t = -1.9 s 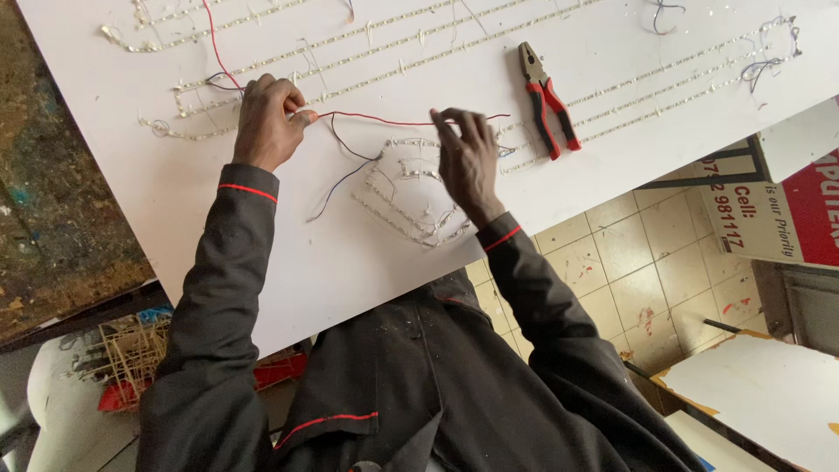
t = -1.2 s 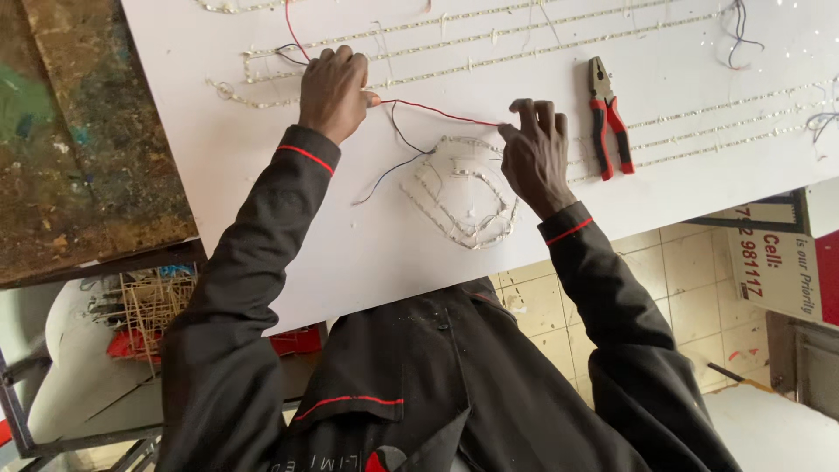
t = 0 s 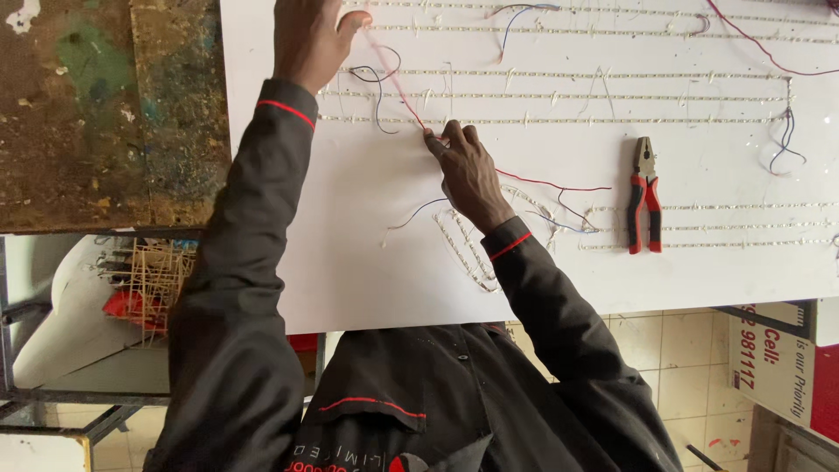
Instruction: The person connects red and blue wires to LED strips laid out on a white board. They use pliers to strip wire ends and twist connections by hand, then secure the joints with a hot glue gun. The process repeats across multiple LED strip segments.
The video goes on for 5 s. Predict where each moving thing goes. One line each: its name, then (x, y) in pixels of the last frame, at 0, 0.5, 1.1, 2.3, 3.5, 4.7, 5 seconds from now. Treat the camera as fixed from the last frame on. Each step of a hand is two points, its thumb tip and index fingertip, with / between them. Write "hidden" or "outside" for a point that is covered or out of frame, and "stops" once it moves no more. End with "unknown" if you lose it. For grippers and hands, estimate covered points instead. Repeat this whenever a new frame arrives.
red and black pliers: (644, 193) (644, 193) (644, 193) (644, 193) (644, 193) (601, 153) (478, 146)
long red wire: (408, 102) (406, 93) (411, 86) (407, 76) (414, 72) (414, 84) (414, 79)
right hand: (464, 172)/(429, 136) (459, 169)/(427, 136) (455, 166)/(425, 139) (452, 167)/(426, 139) (446, 160)/(424, 138) (603, 161)/(589, 145) (478, 176)/(463, 152)

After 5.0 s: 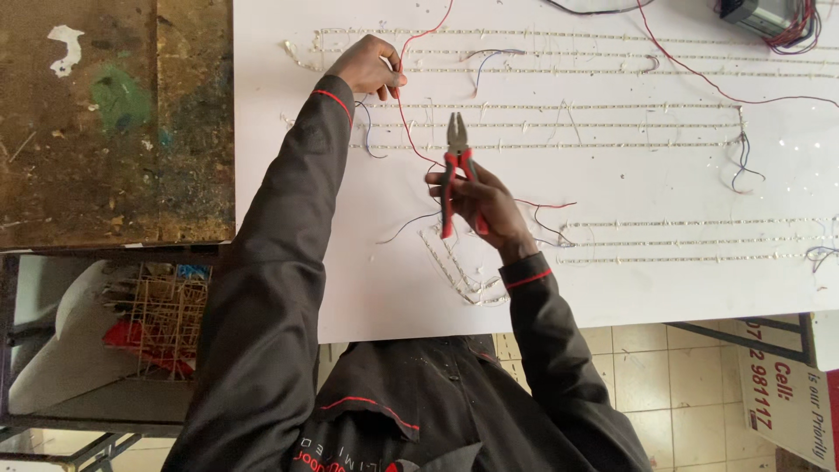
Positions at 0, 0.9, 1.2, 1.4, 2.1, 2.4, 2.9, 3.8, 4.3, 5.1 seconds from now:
red and black pliers: (458, 164) (415, 125) (411, 129) (412, 129) (403, 127) (401, 121) (407, 138) (402, 139) (413, 138) (585, 110)
long red wire: (400, 108) (400, 94) (400, 96) (402, 91) (411, 75) (411, 75) (417, 85) (412, 111) (412, 105) (404, 112)
left hand: (414, 86)/(405, 86) (424, 68)/(415, 75) (419, 68)/(410, 68) (423, 64)/(416, 65) (434, 60)/(426, 63) (429, 68)/(423, 72) (416, 59)/(424, 77) (390, 72)/(403, 89) (392, 62)/(411, 72) (409, 66)/(418, 54)
right hand: (458, 189)/(445, 169) (403, 132)/(400, 131) (397, 135)/(398, 127) (396, 141)/(397, 122) (397, 150)/(387, 126) (395, 142)/(386, 118) (391, 135)/(401, 125) (385, 137)/(399, 141) (389, 139)/(395, 124) (569, 118)/(581, 106)

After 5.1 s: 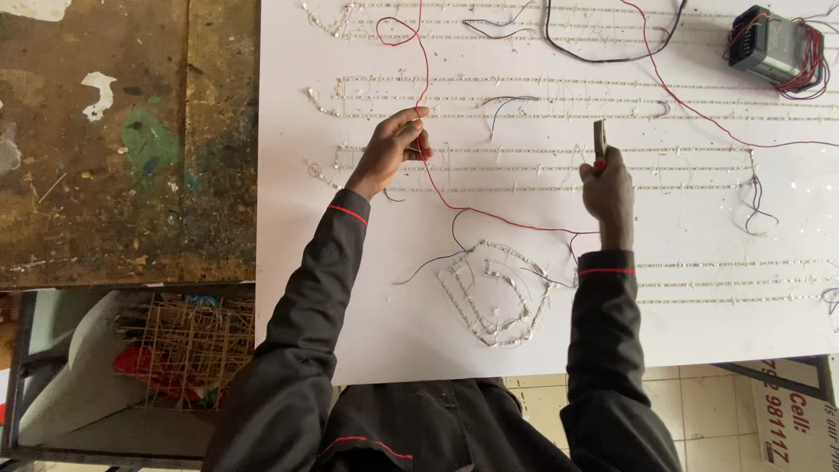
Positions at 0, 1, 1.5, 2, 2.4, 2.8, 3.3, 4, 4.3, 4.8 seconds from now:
red and black pliers: (600, 157) (603, 193) stops
long red wire: (423, 157) (423, 141) (444, 144) (428, 154) (426, 147) (427, 147) (424, 144) (427, 143) stops
thin blue and black lead wire: (391, 195) (391, 195) (379, 221) (370, 244) (373, 234) (372, 229) (378, 204) (379, 208) (404, 194) (422, 191)
left hand: (431, 117)/(438, 103) (443, 112)/(449, 100) (432, 133)/(437, 132) (430, 152)/(439, 149) (442, 146)/(443, 146) (435, 147)/(441, 128) (425, 152)/(436, 141) (433, 151)/(434, 152) (436, 150)/(435, 152) (437, 145)/(440, 146)
right hand: (583, 163)/(596, 151) (426, 161)/(424, 146) (444, 153)/(445, 139) (428, 162)/(428, 150) (420, 150)/(422, 137) (433, 142)/(423, 140) (433, 143)/(425, 141) (426, 136)/(421, 136) (426, 138)/(421, 140) (422, 131)/(423, 132)

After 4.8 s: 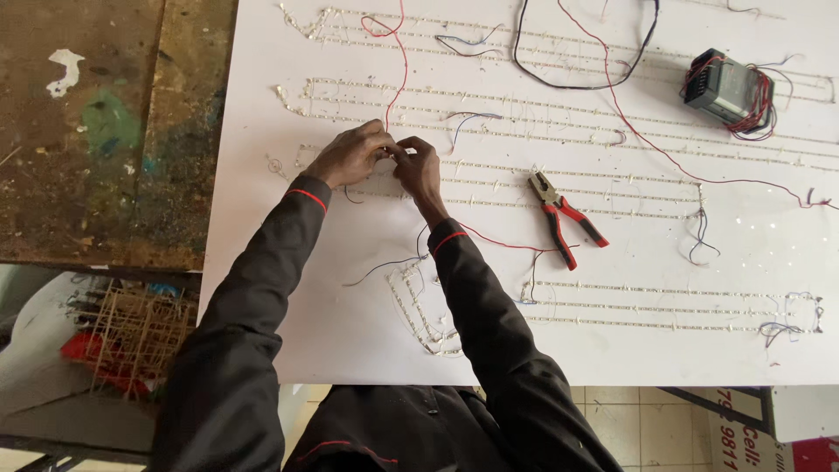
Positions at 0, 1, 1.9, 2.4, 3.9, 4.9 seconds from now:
long red wire: (392, 148) (377, 158) (384, 154) stops
left hand: (399, 155)/(402, 156) (393, 162)/(398, 167) (389, 154)/(394, 156) (391, 155)/(395, 155) (385, 146)/(389, 149) (380, 140)/(384, 143)
right hand: (385, 140)/(387, 141) (371, 163)/(379, 161) (386, 148)/(382, 155) (375, 160)/(385, 147) (386, 155)/(384, 130) (374, 168)/(379, 139)

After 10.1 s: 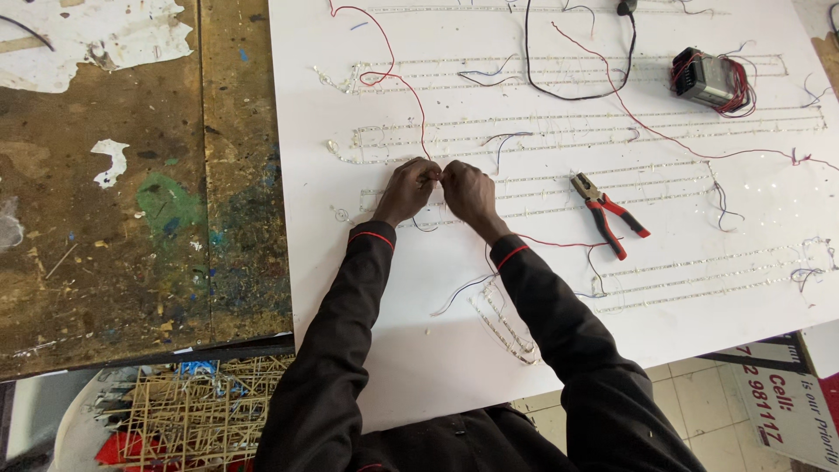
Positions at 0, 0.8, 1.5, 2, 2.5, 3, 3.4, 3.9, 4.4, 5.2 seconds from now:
left hand: (442, 178)/(451, 167) (442, 175)/(450, 168) (441, 173)/(450, 163) (443, 174)/(451, 168) (442, 175)/(453, 168) (443, 176)/(454, 169) (445, 175)/(456, 164) (448, 170)/(452, 157) (463, 172)/(457, 145) (461, 179)/(448, 162)
right hand: (441, 175)/(443, 182) (441, 179)/(440, 183) (440, 181)/(442, 184) (447, 168)/(444, 173) (437, 177)/(437, 185) (434, 185)/(436, 196) (434, 179)/(440, 186) (449, 194)/(440, 186) (458, 212)/(446, 197) (460, 217)/(446, 205)

